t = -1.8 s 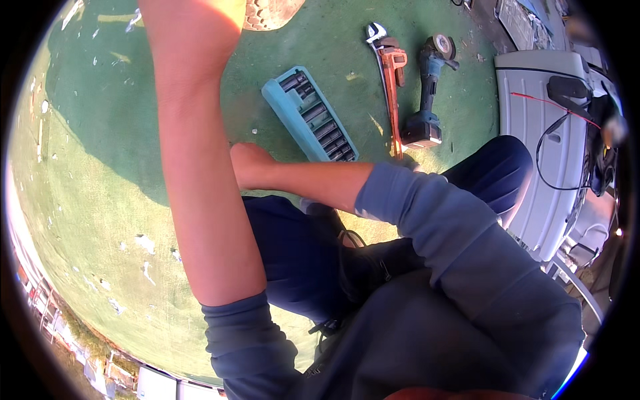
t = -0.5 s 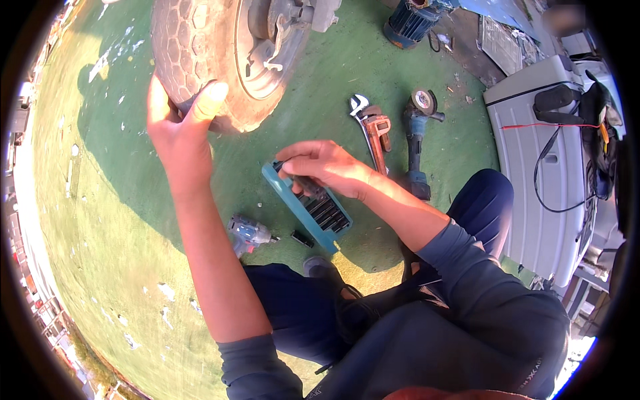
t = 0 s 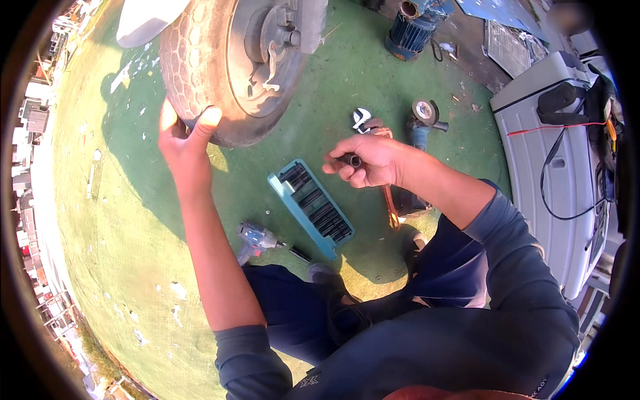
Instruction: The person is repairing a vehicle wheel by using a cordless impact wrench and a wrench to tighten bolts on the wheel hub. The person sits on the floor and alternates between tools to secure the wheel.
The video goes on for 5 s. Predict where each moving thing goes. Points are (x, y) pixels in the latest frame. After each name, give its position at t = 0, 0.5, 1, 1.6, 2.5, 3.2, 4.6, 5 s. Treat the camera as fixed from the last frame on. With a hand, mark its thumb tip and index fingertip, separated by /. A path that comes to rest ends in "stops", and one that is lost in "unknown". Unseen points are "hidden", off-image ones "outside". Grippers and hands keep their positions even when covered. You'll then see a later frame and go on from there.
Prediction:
cordless impact wrench: (254, 241) (254, 241) (254, 241) (254, 241) (258, 242) (329, 184) (375, 108) (378, 109)
black deep socket: (349, 160) (348, 49) (335, 45) (334, 45) (332, 47) (332, 47) (344, 43) (342, 42)
vehicle front wheel with tire: (236, 62) (240, 47) (241, 41) (229, 112) (223, 71) (234, 41) (237, 34) (234, 44)
left hand: (216, 106)/(189, 81) (206, 112)/(181, 89) (205, 109)/(181, 92) (212, 103)/(190, 85) (228, 124)/(194, 98) (216, 117)/(181, 97) (222, 107)/(175, 97) (223, 113)/(177, 94)
right hand: (331, 154)/(330, 159) (339, 53)/(338, 52) (325, 51)/(325, 41) (304, 127)/(310, 116) (239, 251)/(250, 264) (309, 197)/(312, 188) (365, 93)/(355, 98) (367, 90)/(367, 99)

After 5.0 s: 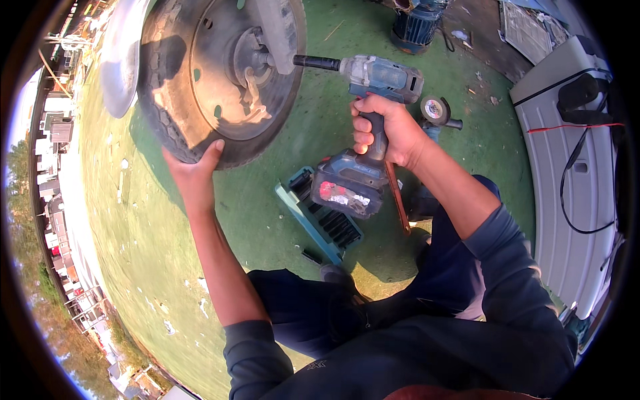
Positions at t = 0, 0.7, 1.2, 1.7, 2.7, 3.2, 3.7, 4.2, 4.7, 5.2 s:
cordless impact wrench: (372, 122) (368, 120) (364, 122) (357, 126) (349, 129) (346, 131) (347, 135) (357, 132) (352, 135) (349, 134)
vehicle front wheel with tire: (222, 72) (224, 75) (220, 93) (222, 98) (222, 99) (220, 104) stops
right hand: (358, 103)/(359, 113) (362, 103)/(357, 110) (370, 95)/(367, 104) (366, 97)/(354, 95) (366, 103)/(370, 108) (365, 102)/(369, 107) (365, 98)/(363, 104) (369, 86)/(355, 91) (367, 97)/(367, 103) (367, 96)/(367, 104)

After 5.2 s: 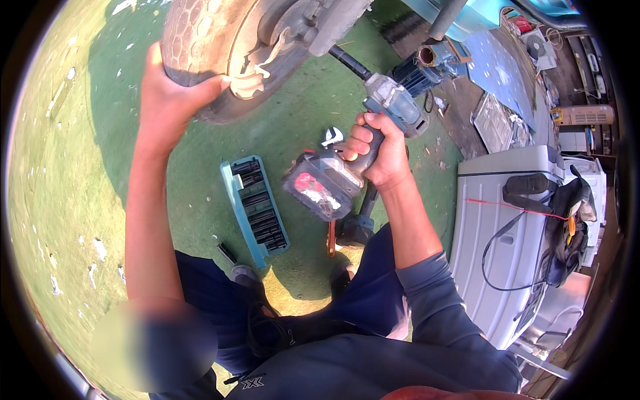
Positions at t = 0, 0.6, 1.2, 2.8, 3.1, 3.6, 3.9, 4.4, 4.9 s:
cordless impact wrench: (370, 141) (362, 142) (359, 145) (351, 142) (350, 145) (355, 147) (360, 141) (371, 131) (383, 130)
vehicle front wheel with tire: (240, 48) (240, 48) (240, 47) (237, 52) (237, 54) (240, 52) (240, 50) (238, 37) (245, 30)
left hand: (224, 77)/(190, 39) (223, 77)/(193, 40) (226, 79)/(196, 42) (231, 74)/(195, 37) (229, 75)/(195, 36) (231, 77)/(198, 35) (231, 84)/(196, 43) (239, 81)/(199, 42) (234, 83)/(193, 45)
right hand: (371, 116)/(365, 122) (372, 116)/(367, 121) (375, 113)/(367, 119) (369, 118)/(372, 124) (370, 118)/(370, 122) (380, 110)/(361, 109) (377, 110)/(366, 115) (374, 112)/(368, 121) (372, 112)/(365, 122)

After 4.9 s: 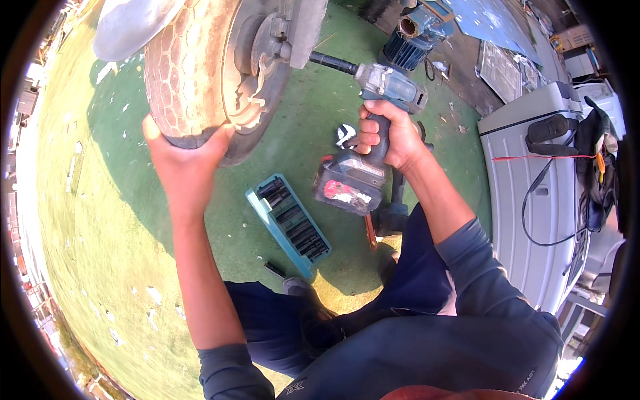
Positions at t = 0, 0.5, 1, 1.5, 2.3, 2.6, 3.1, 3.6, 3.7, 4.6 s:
cordless impact wrench: (376, 130) (378, 132) (390, 185) (437, 160) (450, 180) (455, 181) stops
black deep socket: (333, 63) (333, 64) (339, 150) (413, 116) (466, 169) (467, 169) stops
vehicle front wheel with tire: (218, 72) (225, 63) (230, 61) (225, 51) (221, 48) (220, 55) (256, 91) (283, 98) (281, 98) (311, 92)
left hand: (227, 125)/(177, 102) (220, 122)/(174, 101) (209, 115)/(165, 94) (170, 117)/(148, 99) (171, 121)/(154, 109) (206, 147)/(171, 124) (287, 160)/(238, 115) (320, 155)/(266, 102) (319, 155)/(265, 102) (344, 143)/(288, 106)
right hand: (370, 103)/(368, 115) (369, 105)/(359, 113) (374, 189)/(370, 185) (432, 170)/(427, 154) (445, 191)/(454, 186) (453, 167)/(456, 162) (571, 287)/(519, 307) (589, 253)/(541, 304) (592, 257)/(552, 296) (575, 287)/(541, 323)

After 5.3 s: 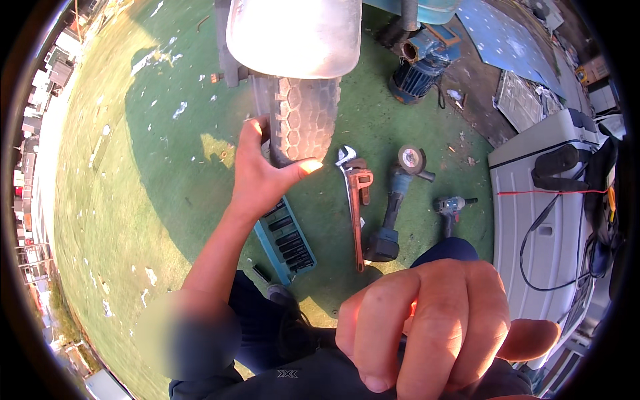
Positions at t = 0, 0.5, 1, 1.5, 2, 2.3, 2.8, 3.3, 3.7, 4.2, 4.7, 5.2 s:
orange pipe wrench: (357, 208) (357, 208) (357, 208) (357, 208) (357, 208) (357, 208) (357, 208) (351, 205) (370, 210) (329, 273) (210, 46) (203, 58)
vehicle front wheel with tire: (297, 112) (301, 111) (301, 109) (305, 107) (303, 107) (298, 118) (305, 150) (258, 79) stops
left hand: (315, 162)/(275, 121) (317, 163)/(278, 122) (314, 162)/(280, 119) (321, 160)/(288, 123) (318, 160)/(285, 123) (311, 160)/(285, 123) (317, 153)/(301, 125) (293, 196)/(267, 153) (299, 276)/(279, 230) (192, 294)/(211, 279) outside/(250, 386) outside/(307, 389)
right hand: (559, 310)/(447, 381) (547, 325)/(443, 373) (528, 340)/(432, 372) (545, 331)/(450, 367) (457, 385)/(382, 381) (283, 365)/(271, 354) (326, 372)/(314, 354) (348, 230)/(354, 224) (356, 225)/(369, 223) (332, 297)/(364, 306) (199, 29)/(224, 12) (196, 38)/(207, 26)

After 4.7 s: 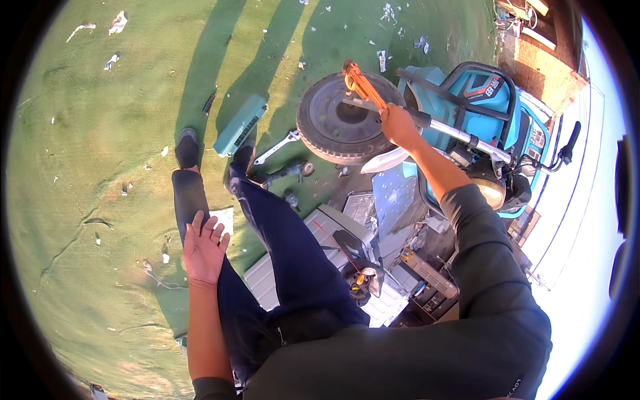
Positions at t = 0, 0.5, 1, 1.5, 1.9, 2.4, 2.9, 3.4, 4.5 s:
orange pipe wrench: (370, 95) (362, 78) (360, 76) (369, 58) (378, 41) (359, 85) (373, 59) hidden (371, 45)
left hand: (189, 225)/(204, 211) (218, 245)/(226, 230) (226, 238)/(232, 224) (219, 239)/(226, 226) stops
right hand: (381, 110)/(386, 115) (377, 91)/(381, 90) (379, 88)/(387, 89) (382, 18)/(389, 23) (386, 54)/(392, 64) (372, 104)/(380, 107) (380, 86)/(387, 87) (392, 16)/(396, 22) (374, 53)/(382, 66)

